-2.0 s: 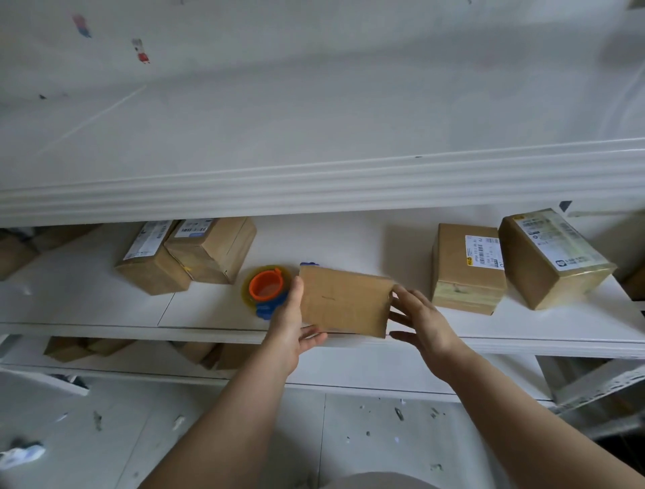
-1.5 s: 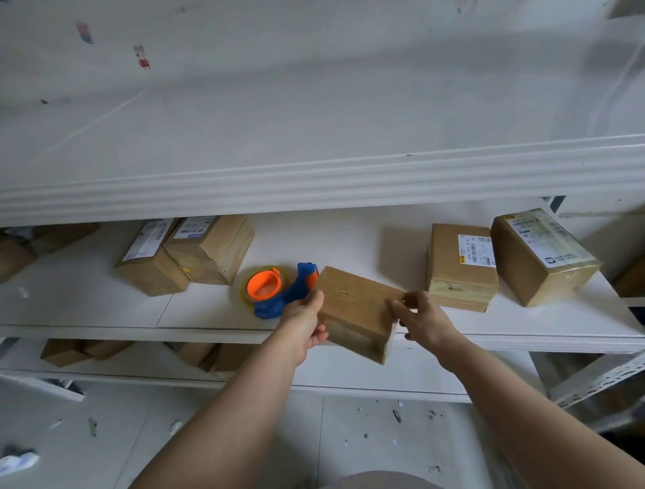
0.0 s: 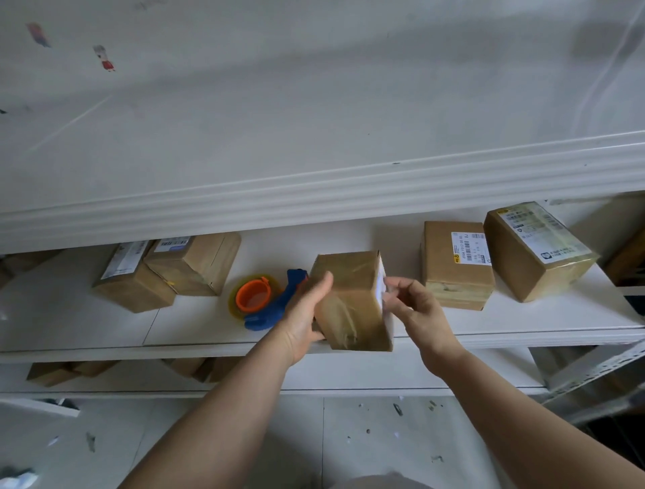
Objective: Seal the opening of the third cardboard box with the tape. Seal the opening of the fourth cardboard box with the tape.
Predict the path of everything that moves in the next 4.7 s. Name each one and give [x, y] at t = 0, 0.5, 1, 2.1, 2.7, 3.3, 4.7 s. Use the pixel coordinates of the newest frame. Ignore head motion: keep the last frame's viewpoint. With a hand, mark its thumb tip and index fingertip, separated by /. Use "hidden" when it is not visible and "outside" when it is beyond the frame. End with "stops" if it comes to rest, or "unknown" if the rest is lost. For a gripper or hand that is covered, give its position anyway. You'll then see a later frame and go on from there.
small cardboard box with white label: [353, 300] [360, 285] [383, 255] [381, 260] stops
blue and orange tape dispenser: [267, 299] [267, 299] [268, 296] [139, 311] [141, 316] stops
cardboard box with yellow tape and a hole: [195, 263] [195, 263] [195, 263] [126, 269] [151, 265] [195, 267] [219, 326]
left hand: [336, 272]/[338, 280] [343, 278]/[348, 285] [294, 296]/[292, 283] [136, 326]/[145, 301] [155, 276]/[132, 256] [202, 297]/[196, 281] [201, 328]/[200, 329]
right hand: [382, 298]/[384, 284] [381, 300]/[376, 272] [348, 288]/[340, 263] [170, 272]/[161, 237] [195, 291]/[204, 263] [234, 290]/[243, 270] [229, 350]/[285, 284]

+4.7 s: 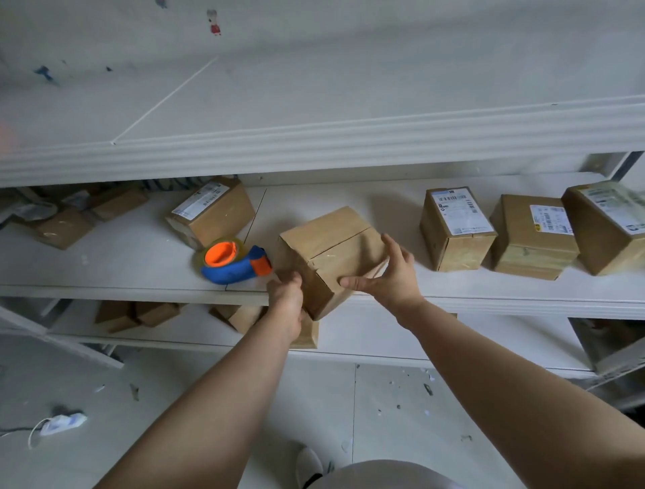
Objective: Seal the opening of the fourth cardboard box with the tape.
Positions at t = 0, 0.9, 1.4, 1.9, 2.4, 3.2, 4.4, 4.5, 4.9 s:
cardboard box with yellow tape and a hole: [334, 260] [325, 248] [319, 255] [334, 252] [350, 242] [344, 239] stops
left hand: [297, 271]/[290, 274] [287, 236]/[295, 251] [269, 245]/[285, 259] [290, 251]/[290, 262] [320, 243]/[322, 249] [329, 251]/[314, 242] [224, 278]/[226, 255] [227, 277]/[229, 252] [232, 287]/[228, 272]
right hand: [338, 284]/[380, 235] [369, 257]/[370, 245] [350, 274]/[383, 234] [384, 256]/[383, 238] [379, 229]/[397, 235] [366, 216]/[377, 207] [276, 276]/[272, 276] [277, 281]/[275, 282] [287, 289]/[285, 289]

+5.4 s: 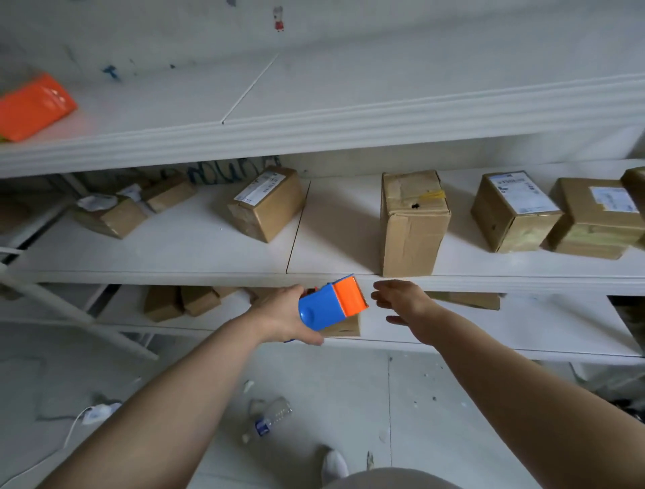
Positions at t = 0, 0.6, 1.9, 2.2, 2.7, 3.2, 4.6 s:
blue and orange tape dispenser: [322, 305] [367, 317] [338, 209] [340, 205] [341, 207] [342, 216] [353, 234]
left hand: [324, 341]/[305, 311] [359, 357]/[352, 294] [318, 223]/[333, 189] [317, 218]/[334, 185] [319, 217]/[335, 186] [322, 229]/[337, 201] [335, 254]/[344, 226]
right hand: [380, 290]/[372, 290] [412, 300]/[405, 302] [469, 186]/[468, 193] [464, 184]/[466, 192] [462, 189]/[464, 196] [453, 204]/[454, 211] [403, 247]/[425, 196]

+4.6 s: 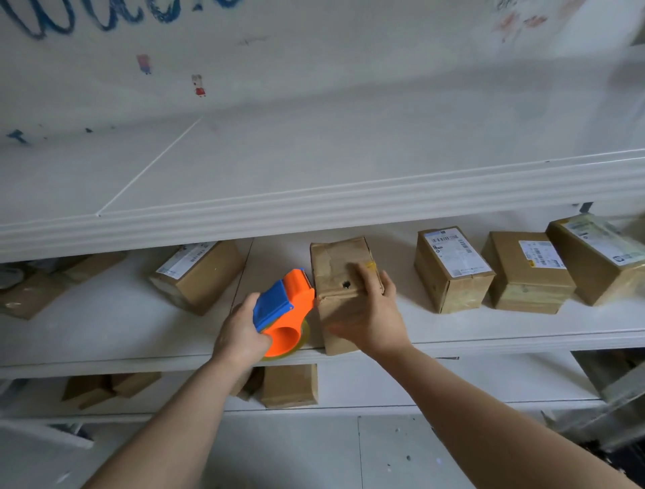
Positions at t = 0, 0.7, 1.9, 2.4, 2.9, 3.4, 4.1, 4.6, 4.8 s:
blue and orange tape dispenser: [281, 314] [342, 300] [239, 293] [240, 298] [244, 299] [247, 299] [232, 307] [225, 316] [224, 318]
cardboard box with yellow tape and a hole: [345, 292] [337, 331] [334, 315] [335, 314] [336, 314] [329, 310] [347, 312] [347, 310] [354, 309]
left hand: [261, 339]/[270, 305] [310, 305]/[328, 258] [205, 299]/[207, 270] [206, 302]/[207, 275] [208, 303]/[211, 278] [207, 303]/[210, 278] [198, 309]/[202, 284] [192, 317]/[195, 291] [189, 320]/[194, 292]
right hand: [333, 328]/[355, 267] [355, 332]/[378, 291] [376, 348]/[371, 278] [374, 348]/[369, 282] [374, 348]/[368, 283] [309, 353]/[314, 296] [303, 341]/[309, 285] [303, 343]/[292, 311] [308, 341]/[288, 305]

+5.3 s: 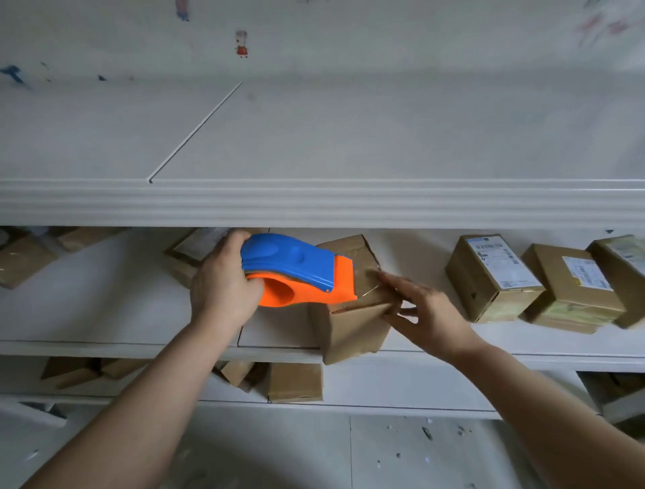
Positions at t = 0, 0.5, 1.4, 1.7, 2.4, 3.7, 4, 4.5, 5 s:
blue and orange tape dispenser: [294, 270] [281, 279] [280, 284] [301, 276] [301, 275] [281, 287] [277, 293] [277, 300] [379, 317]
cardboard box with yellow tape and a hole: [353, 300] [351, 303] [364, 306] [374, 307] [370, 310] [374, 310] [374, 312] [385, 325] [378, 340]
left hand: [250, 272]/[251, 238] [235, 281]/[235, 245] [246, 284]/[244, 257] [260, 275]/[265, 239] [256, 274]/[265, 235] [238, 287]/[242, 257] [240, 296]/[240, 268] [244, 305]/[244, 276] [335, 311]/[348, 271]
right hand: [383, 313]/[373, 269] [347, 318]/[342, 231] [389, 341]/[383, 244] [398, 346]/[397, 248] [382, 289]/[390, 257] [354, 331]/[341, 304] [328, 344]/[337, 245] [357, 347]/[346, 273] [410, 369]/[403, 283]

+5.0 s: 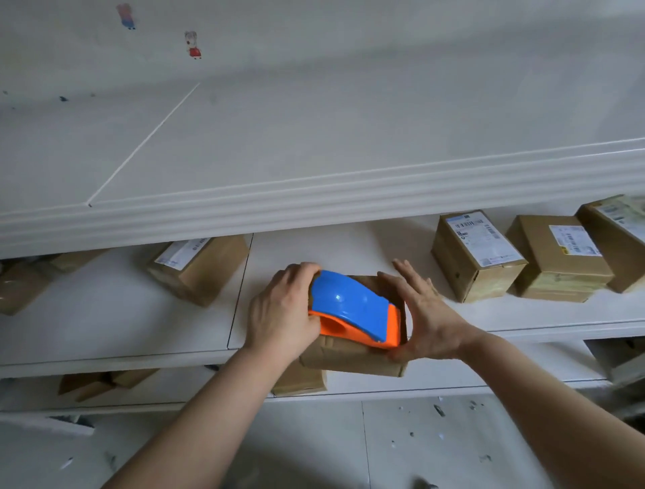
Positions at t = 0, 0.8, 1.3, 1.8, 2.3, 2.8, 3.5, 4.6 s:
blue and orange tape dispenser: [351, 311] [244, 291] [248, 301] [251, 301] [240, 310] [250, 319] [332, 283] [263, 293]
cardboard box with yellow tape and a hole: [355, 333] [352, 319] [349, 319] [351, 318] [358, 323] [361, 321] [368, 323] [374, 310]
left hand: [307, 308]/[317, 267] [208, 297]/[208, 265] [205, 310]/[206, 278] [205, 309]/[206, 280] [200, 319]/[199, 282] [208, 326]/[210, 293] [276, 280]/[290, 232] [217, 304]/[220, 261]
right hand: [386, 359]/[378, 272] [391, 356]/[385, 273] [376, 362]/[374, 271] [309, 361]/[309, 283] [325, 352]/[310, 275] [313, 352]/[307, 276] [365, 347]/[374, 239] [384, 342]/[391, 244]

